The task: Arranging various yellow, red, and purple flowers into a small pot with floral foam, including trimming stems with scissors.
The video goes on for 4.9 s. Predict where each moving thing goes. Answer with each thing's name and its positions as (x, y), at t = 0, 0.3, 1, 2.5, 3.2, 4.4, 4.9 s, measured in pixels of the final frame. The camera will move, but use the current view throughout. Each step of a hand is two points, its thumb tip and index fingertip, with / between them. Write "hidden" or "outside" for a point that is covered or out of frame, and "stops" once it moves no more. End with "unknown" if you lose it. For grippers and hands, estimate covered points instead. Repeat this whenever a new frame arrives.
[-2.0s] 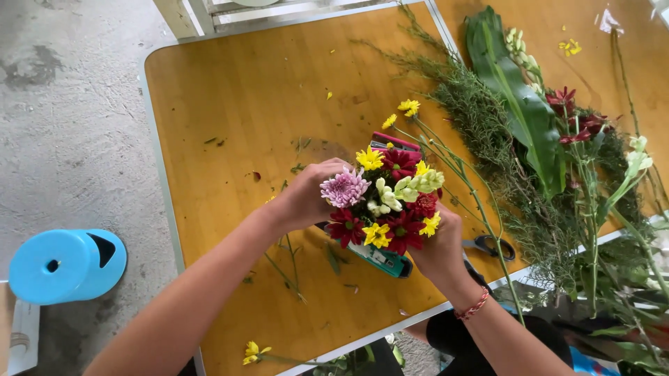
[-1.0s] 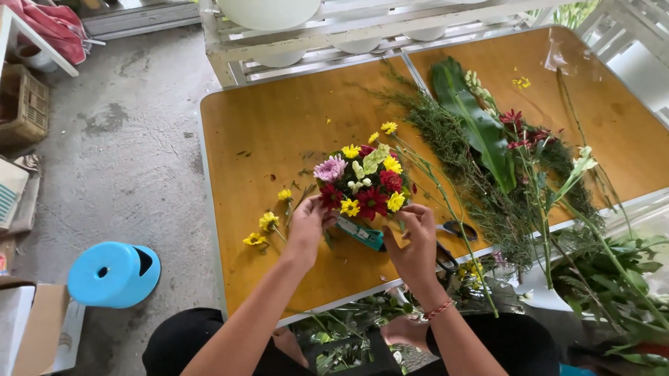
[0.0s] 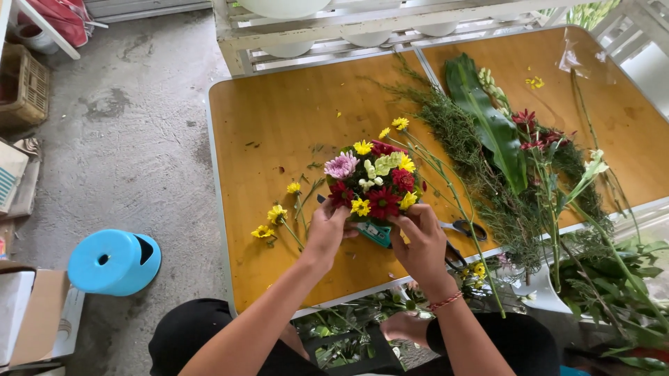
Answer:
left hand: (350, 207)/(350, 202) (339, 199)/(340, 189) (329, 204)/(324, 186) (341, 200)/(341, 194) (343, 210)/(345, 199) (337, 197)/(344, 197) (336, 189)/(343, 193)
right hand: (398, 223)/(391, 219) (437, 198)/(422, 189) (398, 219)/(395, 209) (415, 208)/(412, 196) (390, 214)/(381, 212) (393, 195)/(386, 200) (402, 197)/(391, 198)

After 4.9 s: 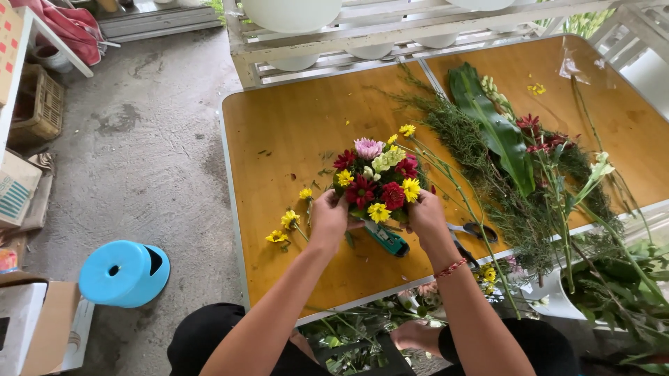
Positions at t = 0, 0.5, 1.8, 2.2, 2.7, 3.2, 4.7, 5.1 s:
small pot of yellow, red and purple flowers: (377, 181) (376, 181) (365, 180) stops
left hand: (348, 192)/(354, 196) (333, 183)/(341, 182) (311, 177)/(322, 178) (307, 175)/(330, 162) (311, 176)/(333, 169) (313, 175)/(333, 167) (314, 176)/(325, 174) (320, 176)/(323, 174)
right hand: (410, 200)/(400, 202) (415, 210)/(404, 204) (392, 220)/(387, 211) (382, 219)/(381, 189) (382, 209)/(385, 193) (383, 208)/(385, 197) (387, 206)/(392, 187) (380, 199)/(378, 185)

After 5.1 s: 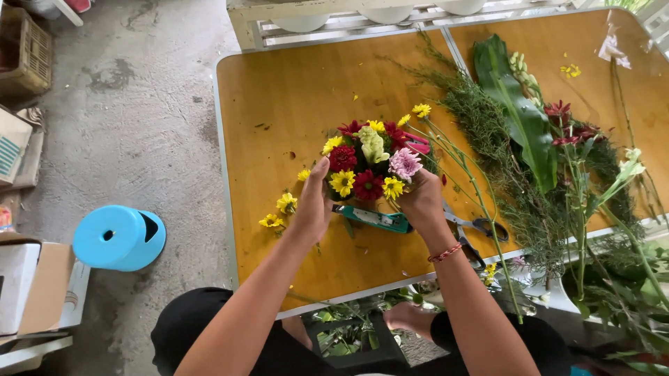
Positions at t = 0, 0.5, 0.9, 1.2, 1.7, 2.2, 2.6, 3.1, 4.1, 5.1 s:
small pot of yellow, red and purple flowers: (370, 164) (372, 167) (369, 171) (370, 170) (375, 174) (375, 182) (381, 176) (378, 181) (377, 180) (372, 175)
teal utility knife: (374, 218) (374, 218) (374, 218) (374, 218) (373, 222) (380, 224) (380, 224) (382, 226) (372, 226) (361, 224)
left hand: (322, 163)/(326, 158) (327, 171)/(328, 158) (325, 167)/(322, 161) (311, 167)/(312, 160) (318, 167)/(320, 175) (325, 173)/(330, 181) (337, 171)/(335, 175) (298, 179)/(306, 170) (329, 202)/(332, 177) (330, 207)/(322, 168)
right hand: (388, 189)/(387, 174) (387, 188)/(388, 180) (387, 202)/(392, 180) (410, 214)/(422, 185) (412, 241)/(410, 227) (419, 232)/(408, 211) (408, 223)/(399, 206) (407, 238)/(408, 224) (384, 242)/(396, 216) (374, 238)/(375, 232)

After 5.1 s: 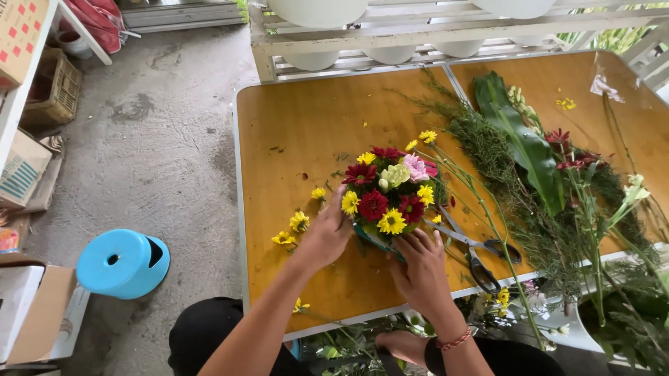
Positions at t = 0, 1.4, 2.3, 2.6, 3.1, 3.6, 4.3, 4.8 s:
small pot of yellow, red and purple flowers: (388, 191) (391, 190) (379, 193) (382, 197) (377, 199) (379, 199) (389, 210) (386, 210)
teal utility knife: (376, 241) (379, 238) (380, 248) (382, 252) (391, 259) stops
left hand: (348, 221)/(339, 184) (351, 225)/(343, 195) (340, 223)/(331, 196) (343, 223)/(334, 201) (344, 229)/(341, 204) (329, 218)/(343, 212) (357, 242)/(361, 252) (353, 245)/(359, 252)
right hand: (390, 255)/(390, 249) (399, 233)/(406, 230) (388, 264)/(391, 245) (394, 266)/(399, 249) (480, 274)/(503, 255) (482, 271)/(491, 244) (490, 265)/(503, 240) (485, 270)/(504, 250)

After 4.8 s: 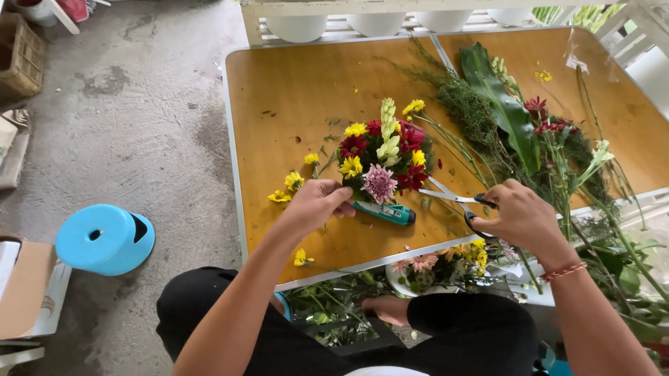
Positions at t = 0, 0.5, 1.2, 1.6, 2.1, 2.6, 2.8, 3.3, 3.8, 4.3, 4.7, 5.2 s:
black-handled scissors: (461, 201) (456, 203) (512, 200) (542, 162) (437, 283) (401, 235) (391, 229) (387, 225) (394, 269) (371, 240) (367, 250) (420, 263)
left hand: (350, 194)/(356, 202) (353, 194)/(358, 203) (355, 194)/(358, 204) (356, 193)/(359, 204) (350, 197)/(352, 208) (349, 201)/(350, 212) (350, 202)/(352, 212) (349, 200)/(351, 212) (344, 257)/(330, 272) (316, 173)/(314, 186) (317, 173)/(317, 183) (340, 189)/(336, 160)
right hand: (470, 223)/(486, 205) (471, 227)/(477, 203) (521, 218)/(508, 208) (555, 191)/(513, 185) (467, 302)/(459, 326) (402, 247)/(410, 274) (389, 241)/(401, 266) (386, 242)/(401, 262) (412, 285)/(410, 313) (367, 250)/(383, 280) (364, 267)/(382, 287) (413, 277)/(402, 303)

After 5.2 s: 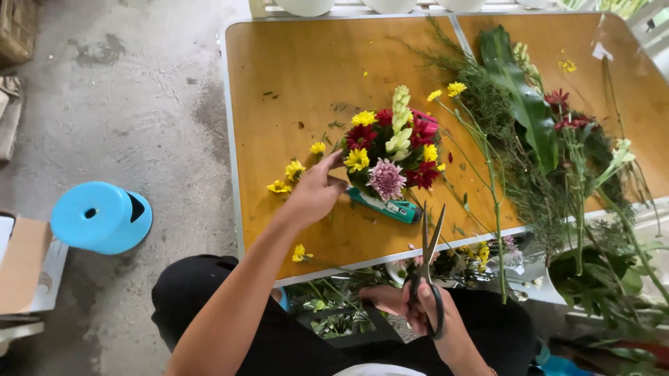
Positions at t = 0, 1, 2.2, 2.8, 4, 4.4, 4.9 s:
small pot of yellow, red and purple flowers: (391, 151) (405, 160) (404, 160) (403, 159) (402, 159) (406, 159) (389, 149)
black-handled scissors: (425, 267) (440, 262) (436, 263) (434, 260) (437, 243) (468, 264) (455, 273)
left hand: (344, 184)/(341, 152) (367, 190)/(365, 182) (363, 182)/(357, 181) (362, 185)/(358, 184) (362, 190)/(360, 187) (372, 197)/(368, 183) (337, 159)/(332, 139)
right hand: (418, 281)/(404, 307) (424, 260)/(441, 298) (423, 267)/(421, 303) (421, 265)/(422, 305) (424, 240)/(418, 276) (466, 271)/(430, 288) (450, 279)/(424, 302)

